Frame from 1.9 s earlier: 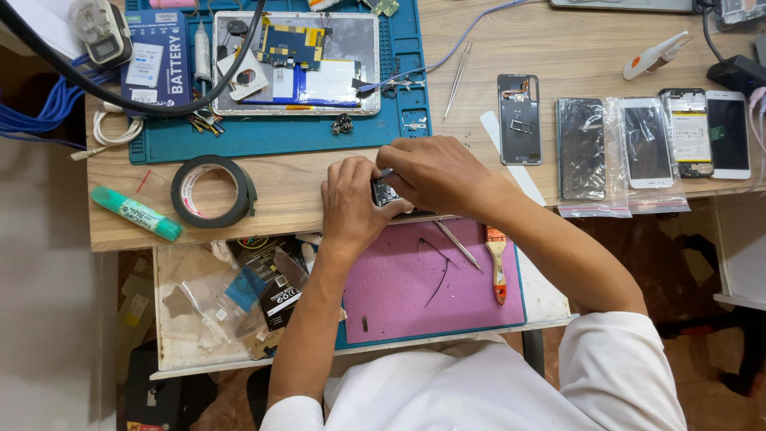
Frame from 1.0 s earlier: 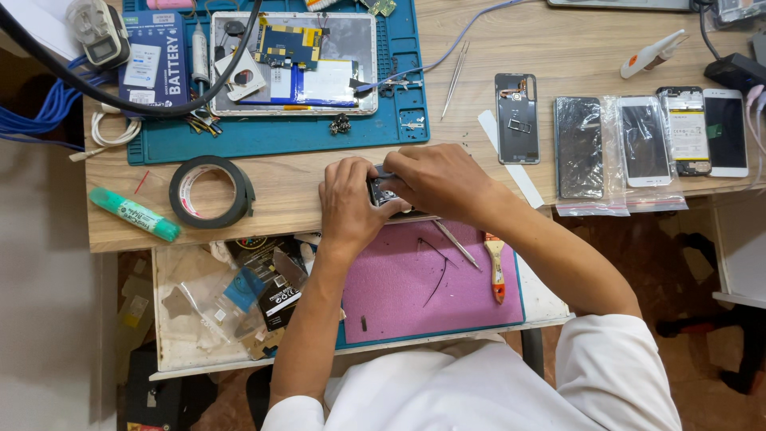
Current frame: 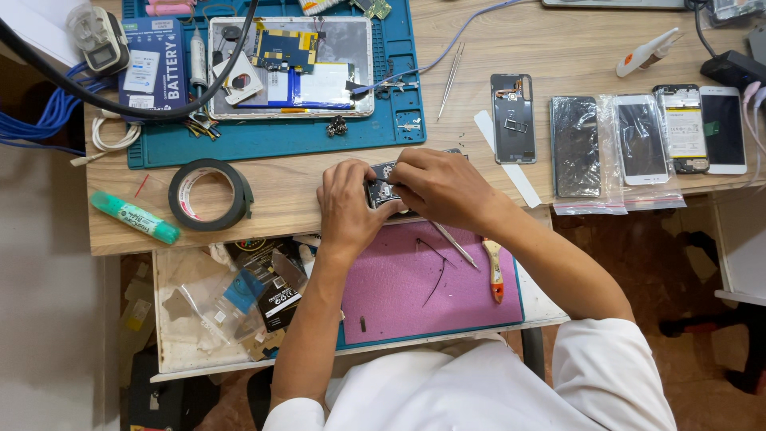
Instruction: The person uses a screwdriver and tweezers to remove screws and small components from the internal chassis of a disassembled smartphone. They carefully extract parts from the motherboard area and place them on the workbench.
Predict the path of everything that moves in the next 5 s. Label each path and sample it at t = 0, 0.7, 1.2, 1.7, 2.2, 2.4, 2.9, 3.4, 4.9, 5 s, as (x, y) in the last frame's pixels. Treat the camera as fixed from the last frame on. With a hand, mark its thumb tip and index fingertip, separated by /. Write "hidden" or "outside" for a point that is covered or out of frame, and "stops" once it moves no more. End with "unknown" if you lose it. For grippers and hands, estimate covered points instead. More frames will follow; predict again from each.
precision screwdriver with red cap: (403, 180) (423, 178) (439, 176) (544, 128) (514, 149) (444, 166) (404, 164) (396, 162) (367, 159) (369, 158)
left hand: (404, 209)/(372, 181) (374, 181)/(373, 179) (365, 165)/(360, 175) (442, 131)/(448, 115) (407, 118)/(411, 114) (351, 159)/(357, 155) (386, 201)/(364, 165) (392, 219)/(362, 158) (387, 218)/(368, 170) (387, 220)/(367, 167)
right hand: (396, 185)/(402, 182) (413, 177)/(415, 173) (431, 179)/(429, 173) (541, 128)/(552, 124) (507, 148)/(514, 139) (436, 170)/(434, 162) (395, 166)/(393, 159) (391, 165)/(388, 159) (368, 158)/(366, 155) (372, 158)/(371, 155)

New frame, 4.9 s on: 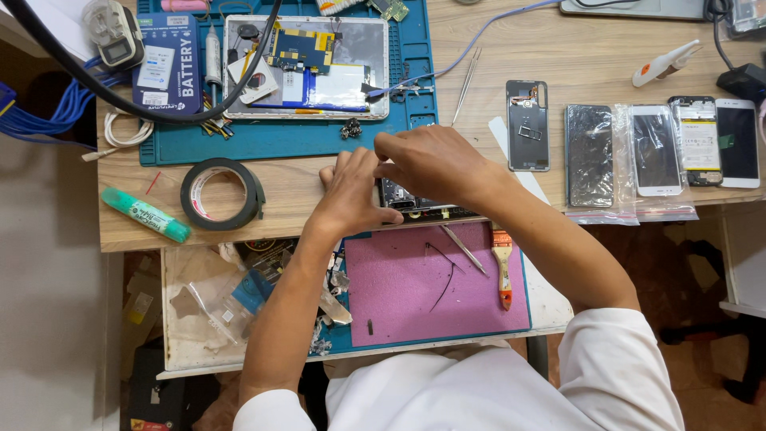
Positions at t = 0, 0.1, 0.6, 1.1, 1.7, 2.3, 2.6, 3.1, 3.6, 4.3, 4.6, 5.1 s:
right hand: (387, 163)/(385, 159) (391, 163)/(389, 159) (399, 157)/(406, 162) (404, 152)/(409, 161) (404, 160)/(405, 161) (396, 170)/(397, 164) (391, 174)/(391, 164) (394, 162)/(392, 162) (397, 162)/(390, 162) (402, 166)/(389, 158) (394, 178)/(386, 159) (400, 164)/(392, 159)

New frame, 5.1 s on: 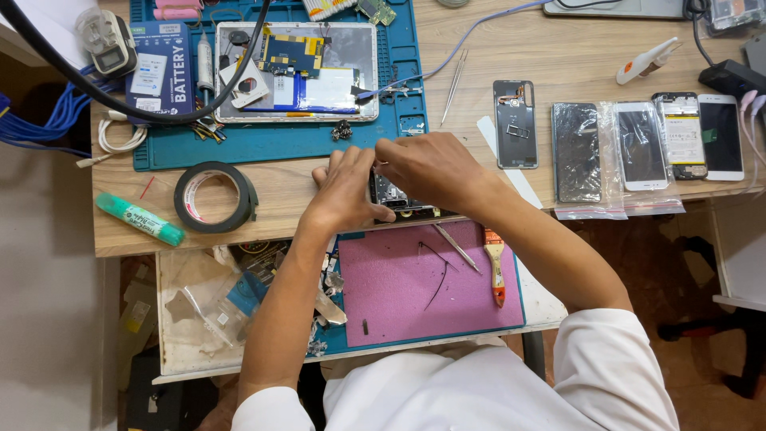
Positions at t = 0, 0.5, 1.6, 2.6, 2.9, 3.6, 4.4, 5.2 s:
precision screwdriver with red cap: (381, 163) (382, 163) (400, 167) (457, 153) (479, 161) (530, 163) (562, 170) (430, 199)
left hand: (392, 221)/(378, 174) (390, 220)/(381, 171) (392, 220)/(385, 169) (400, 209)/(384, 149) (416, 197)/(394, 165) (404, 161)/(404, 160) (461, 140)/(456, 140) (394, 218)/(386, 173)
right hand: (389, 164)/(381, 159) (390, 168)/(379, 159) (405, 170)/(401, 163) (456, 158)/(458, 153) (474, 164)/(479, 156) (531, 166)/(540, 163) (560, 169)/(568, 167) (420, 203)/(418, 195)

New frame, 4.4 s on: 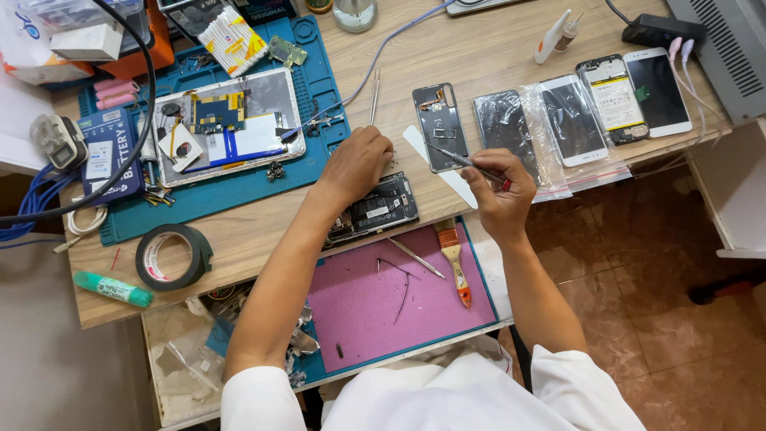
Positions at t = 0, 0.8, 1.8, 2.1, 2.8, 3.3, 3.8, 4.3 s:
precision screwdriver with red cap: (470, 166) (353, 220) (337, 224) (336, 223) (317, 220) hidden hidden hidden
left hand: (390, 154)/(386, 154) (333, 243)/(316, 203) (325, 243)/(314, 219) (325, 244)/(314, 221) (327, 245)/(316, 225) (327, 245)/(317, 230) stops
right hand: (468, 166)/(477, 162) (346, 225)/(340, 219) (331, 229)/(326, 223) (330, 227)/(325, 221) (324, 222)/(316, 220) (314, 231)/(301, 230) (317, 245)/(301, 223) (318, 225)/(303, 220)

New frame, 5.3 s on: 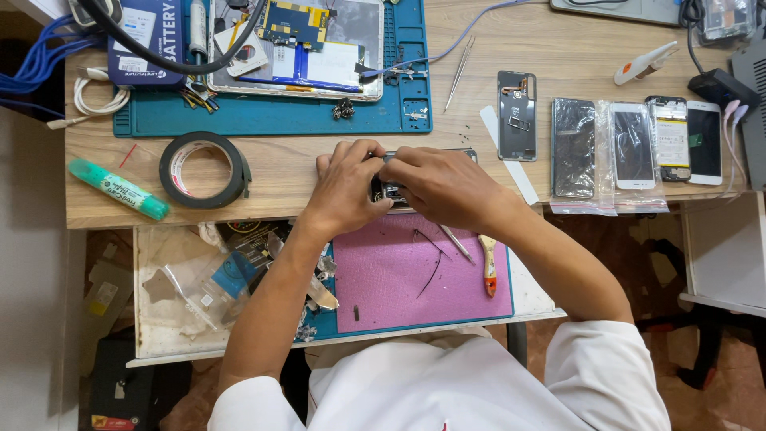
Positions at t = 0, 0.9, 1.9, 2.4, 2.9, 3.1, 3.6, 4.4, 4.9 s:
precision screwdriver with red cap: hidden (456, 181) (537, 162) (546, 166) (522, 164) (492, 163) (506, 110) (537, 173) (494, 174)
left hand: (386, 204)/(381, 188) (389, 200)/(389, 167) (422, 143)/(418, 145) (462, 132)/(461, 125) (429, 214)/(444, 156) (426, 216)/(434, 156) (422, 217)/(431, 157) (421, 217)/(430, 144) (388, 224)/(367, 143)
right hand: (400, 189)/(394, 178) (455, 187)/(458, 181) (538, 160)/(543, 159) (546, 164)/(553, 161) (514, 171)/(515, 145) (482, 161)/(488, 153) (474, 127)/(509, 111) (528, 170)/(530, 151) (477, 170)/(477, 155)

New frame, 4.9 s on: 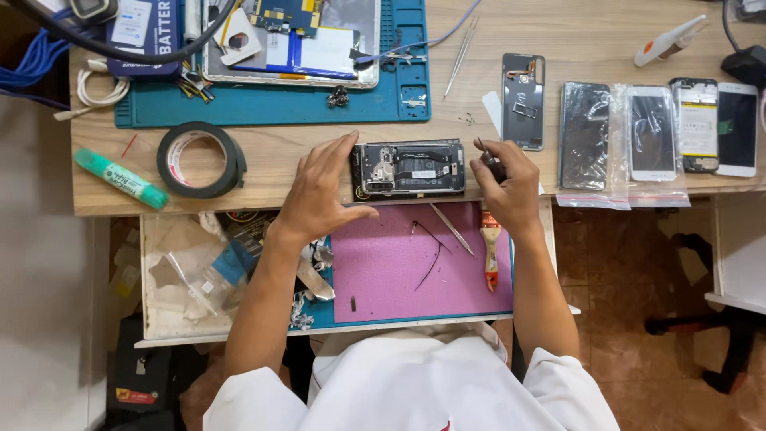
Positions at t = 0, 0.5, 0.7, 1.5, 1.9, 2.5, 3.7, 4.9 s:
precision screwdriver with red cap: (492, 164) (490, 165) (437, 174) (415, 169) (430, 170) (443, 165) (441, 157) (473, 174)
left hand: (381, 217)/(358, 134) (377, 207)/(362, 141) (374, 204)/(366, 152) (371, 195)/(367, 187) (372, 195)/(366, 186) (373, 196)/(365, 177) (375, 199)/(357, 172) (384, 193)/(369, 159)
right hand: (474, 160)/(474, 144) (485, 169)/(485, 151) (438, 184)/(428, 161) (400, 175)/(391, 176) (416, 177)/(403, 174) (431, 170)/(411, 167) (431, 160)/(406, 164) (472, 182)/(464, 171)

